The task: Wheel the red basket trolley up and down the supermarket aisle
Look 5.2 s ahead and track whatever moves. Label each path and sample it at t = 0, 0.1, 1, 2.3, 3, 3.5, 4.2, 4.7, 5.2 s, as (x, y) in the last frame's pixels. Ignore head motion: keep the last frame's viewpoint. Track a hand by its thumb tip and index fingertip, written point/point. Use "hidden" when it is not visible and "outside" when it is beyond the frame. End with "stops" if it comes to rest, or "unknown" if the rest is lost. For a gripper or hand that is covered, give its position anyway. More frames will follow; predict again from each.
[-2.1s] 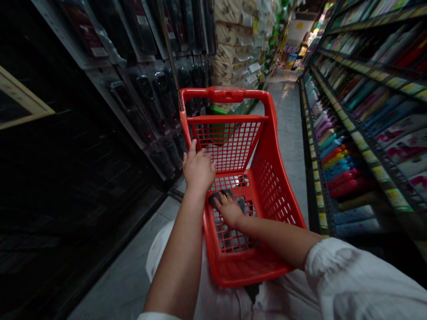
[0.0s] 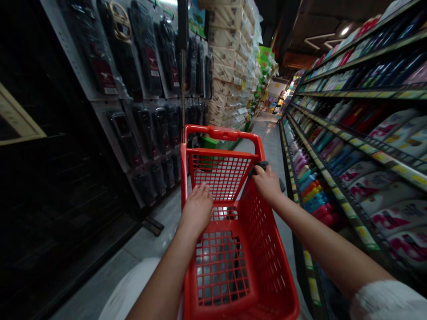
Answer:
dark grey cleaning cloth: (263, 172) (264, 175) (273, 202) (253, 185) (242, 198) hidden hidden (249, 167) (268, 230)
left hand: (212, 208)/(213, 196) (213, 208)/(214, 197) (217, 210)/(215, 198) (217, 211)/(207, 199) (218, 210)/(208, 203) (221, 212)/(211, 211) (215, 208)/(206, 209) stops
right hand: (256, 176)/(254, 178) (258, 180)/(255, 181) (258, 215)/(256, 216) (241, 195)/(240, 194) (233, 206)/(233, 203) unknown

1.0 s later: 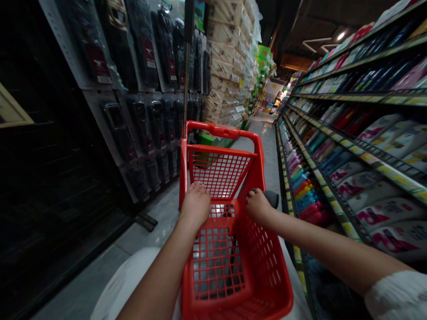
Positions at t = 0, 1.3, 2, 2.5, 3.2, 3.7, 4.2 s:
red basket trolley: (227, 218) (221, 214) (218, 212) (225, 220) (219, 216) stops
dark grey cleaning cloth: (266, 198) (248, 182) (236, 195) hidden hidden (244, 164) (260, 224)
left hand: (211, 205)/(209, 193) (211, 206)/(201, 194) (212, 205)/(203, 198) (215, 207)/(205, 206) (209, 203)/(201, 204) stops
right hand: (251, 210)/(249, 211) (235, 191)/(235, 191) (228, 203)/(227, 200) unknown

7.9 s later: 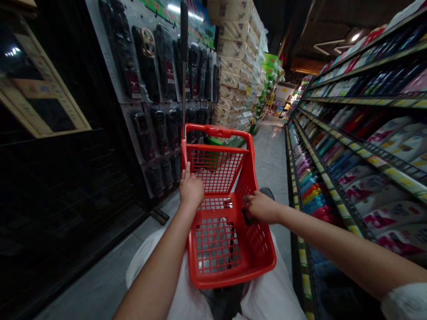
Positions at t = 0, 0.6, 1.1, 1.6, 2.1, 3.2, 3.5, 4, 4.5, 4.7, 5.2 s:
red basket trolley: (224, 202) (224, 202) (225, 197) (218, 186) (219, 186) (219, 177) (220, 175) (218, 170) (220, 167) (218, 167) (215, 167)
dark grey cleaning cloth: (257, 203) (248, 191) (251, 197) (253, 199) (257, 202) (259, 201) (258, 202) (258, 194) (263, 192) stops
left hand: (203, 183)/(199, 185) (200, 184)/(198, 185) (207, 184)/(205, 183) (200, 186)/(206, 179) (200, 184)/(205, 181) (205, 176)/(204, 176) (213, 173)/(212, 177) (226, 179)/(221, 185) (242, 186)/(232, 186) (246, 186)/(236, 188) (238, 188)/(231, 188)
right hand: (251, 217)/(251, 219) (252, 201)/(241, 201) (256, 203)/(244, 203) (259, 207)/(247, 206) (264, 208)/(251, 207) (265, 216)/(256, 202) (265, 215)/(256, 201) (265, 207)/(255, 193) (270, 205)/(260, 192) (272, 209)/(264, 193) (268, 208)/(259, 193)

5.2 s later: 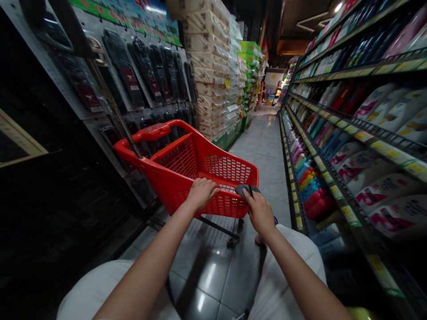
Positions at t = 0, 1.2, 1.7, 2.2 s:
red basket trolley: (192, 172) (194, 181) stops
dark grey cleaning cloth: (246, 191) (264, 181) (253, 202) hidden
left hand: (219, 189)/(213, 190) (213, 203)/(203, 206) stops
right hand: (252, 205)/(243, 190) (254, 191)/(255, 195) (256, 213)/(251, 216) unknown

